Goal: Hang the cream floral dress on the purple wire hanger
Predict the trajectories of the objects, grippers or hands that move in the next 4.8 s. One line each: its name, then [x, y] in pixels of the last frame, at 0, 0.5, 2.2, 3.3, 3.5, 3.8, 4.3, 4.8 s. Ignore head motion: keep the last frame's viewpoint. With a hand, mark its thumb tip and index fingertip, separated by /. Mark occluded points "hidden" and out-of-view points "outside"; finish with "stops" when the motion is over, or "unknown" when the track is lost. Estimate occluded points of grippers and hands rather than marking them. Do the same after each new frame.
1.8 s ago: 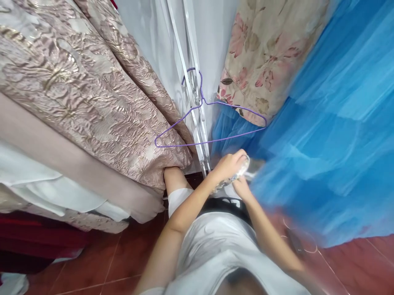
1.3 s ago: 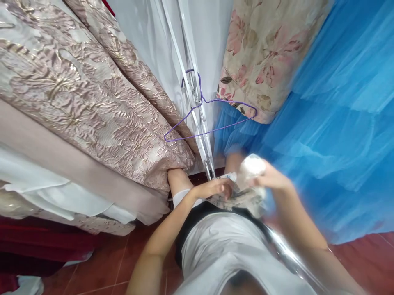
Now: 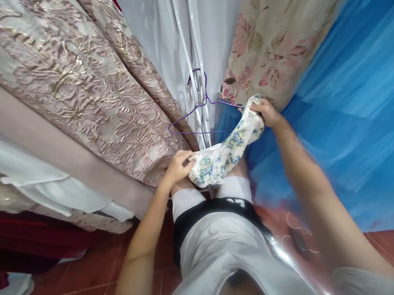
cream dress with blue floral print: [227, 153] [215, 148] hidden [196, 161] [191, 160] [195, 159] [198, 153] [194, 151]
purple wire hanger: [207, 115] [207, 114] hidden hidden [195, 120] [191, 116] stops
left hand: [193, 161]/[194, 161] [170, 137]/[171, 127] unknown
right hand: [245, 108]/[250, 110] [224, 108]/[230, 108] [242, 216]/[224, 215] [217, 176]/[216, 180] [209, 172]/[209, 170] [198, 169]/[203, 172] [207, 173]/[210, 176] [198, 120]/[200, 124]

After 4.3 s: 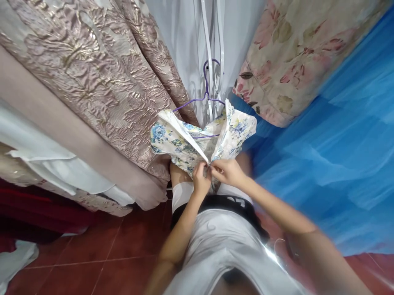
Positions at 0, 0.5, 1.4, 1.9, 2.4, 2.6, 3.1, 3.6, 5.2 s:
cream dress with blue floral print: [204, 147] [201, 145] [208, 151] [213, 147] [213, 182] [218, 184] [228, 152] [212, 152] hidden
left hand: [210, 168]/[209, 167] [218, 182]/[216, 188] [188, 95]/[189, 99] [164, 137]/[167, 140] [219, 157]/[220, 159] [224, 175]/[223, 167] [200, 161]/[194, 168] [161, 146]/[162, 147] unknown
right hand: [212, 169]/[214, 172] [209, 113]/[210, 117] [206, 133]/[209, 139] [210, 178]/[213, 181] [207, 182]/[212, 178] [228, 168]/[232, 175] [260, 105]/[257, 112] [222, 106]/[229, 119] [208, 272]/[172, 236]

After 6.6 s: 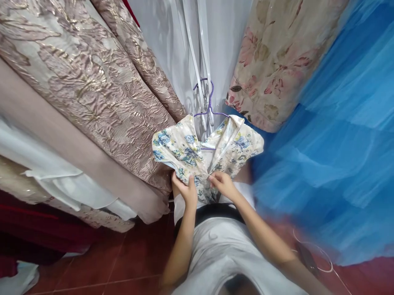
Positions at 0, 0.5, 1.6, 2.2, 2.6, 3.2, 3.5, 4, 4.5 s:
cream dress with blue floral print: [206, 159] [210, 158] [213, 159] [210, 152] [216, 156] [243, 191] [256, 196] [238, 156] [222, 157]
left hand: [191, 175]/[177, 171] [216, 180]/[217, 181] [210, 124]/[212, 127] [167, 117]/[166, 120] [173, 151]/[174, 156] [248, 168]/[250, 176] [242, 185]/[237, 190] [200, 166]/[197, 170] [180, 149]/[182, 149]
right hand: [208, 178]/[211, 185] [220, 174]/[220, 179] [215, 129]/[214, 135] [217, 158]/[214, 163] [217, 174]/[214, 180] [266, 195]/[247, 181] [270, 201]/[264, 189] [266, 114]/[268, 116] [245, 122]/[246, 122]

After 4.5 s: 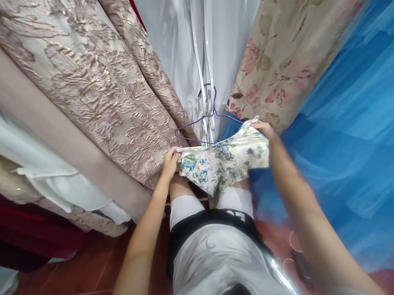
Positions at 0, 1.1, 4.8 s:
cream dress with blue floral print: [222, 161] [216, 160] [192, 165]
purple wire hanger: [214, 125] [214, 125] [202, 129]
left hand: [180, 151]/[181, 152] [189, 130]/[187, 133] [195, 183]/[201, 181]
right hand: [246, 127]/[247, 128] [241, 122]/[245, 125] [211, 194]/[211, 189]

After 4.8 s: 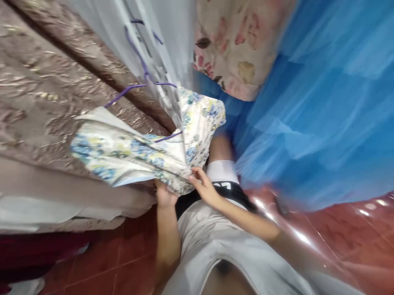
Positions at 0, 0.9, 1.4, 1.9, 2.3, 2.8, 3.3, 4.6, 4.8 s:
cream dress with blue floral print: [161, 152] [168, 150] [169, 147] [164, 144] [167, 141] [168, 149] [169, 142] [217, 163] [209, 149]
purple wire hanger: [151, 102] [136, 105] stops
left hand: [168, 171]/[178, 166] [159, 178]/[150, 177] [190, 170]/[188, 176] [194, 179]/[190, 187] [177, 165]/[178, 159] [156, 101]/[161, 108] [83, 118]/[103, 120] [187, 174]/[183, 176] [165, 165]/[165, 169]
right hand: [189, 177]/[190, 172] [187, 169]/[196, 174] [186, 170]/[193, 172] [163, 119]/[169, 121] [162, 97]/[172, 102] [161, 113]/[177, 121] [182, 149]/[189, 152] [236, 133]/[240, 134] [241, 93]/[245, 98]

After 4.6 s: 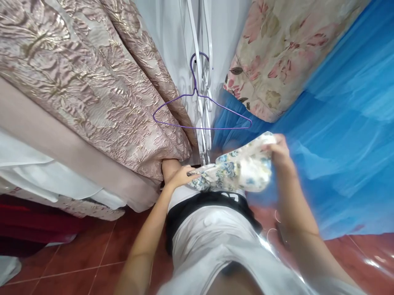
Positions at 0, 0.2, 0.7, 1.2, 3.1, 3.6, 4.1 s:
cream dress with blue floral print: [234, 170] [230, 156] [211, 151] [205, 145] hidden hidden [203, 147]
purple wire hanger: [198, 108] [198, 108] [198, 108] [195, 106] hidden hidden [210, 105]
left hand: [202, 176]/[197, 178] [187, 163]/[185, 167] [164, 155]/[166, 152] [156, 93]/[153, 92] unknown
right hand: [258, 145]/[261, 147] [266, 113]/[268, 118] [214, 107]/[221, 110] [218, 106]/[224, 112] [219, 187]/[211, 182] [225, 175]/[219, 175] [202, 158]/[204, 162]

